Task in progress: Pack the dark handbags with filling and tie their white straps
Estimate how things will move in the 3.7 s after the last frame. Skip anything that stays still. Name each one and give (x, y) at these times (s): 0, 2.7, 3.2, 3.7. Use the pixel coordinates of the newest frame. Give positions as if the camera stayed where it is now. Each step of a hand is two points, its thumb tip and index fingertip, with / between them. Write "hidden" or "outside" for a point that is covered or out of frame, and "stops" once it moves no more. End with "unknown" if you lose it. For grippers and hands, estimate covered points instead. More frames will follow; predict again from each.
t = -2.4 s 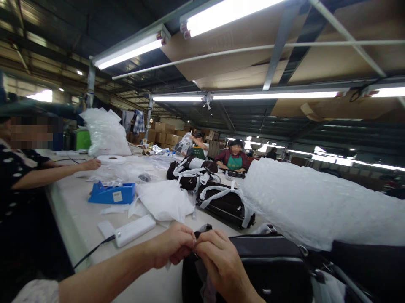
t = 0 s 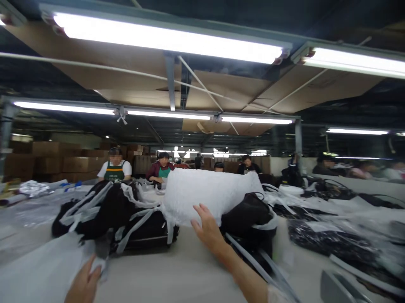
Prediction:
large roll of white air-cushion wrap: (212, 194) (205, 198) (209, 204) (212, 205)
left hand: (99, 276)/(107, 271) (196, 235)/(201, 210) (195, 230)/(197, 221) (196, 237)/(199, 220)

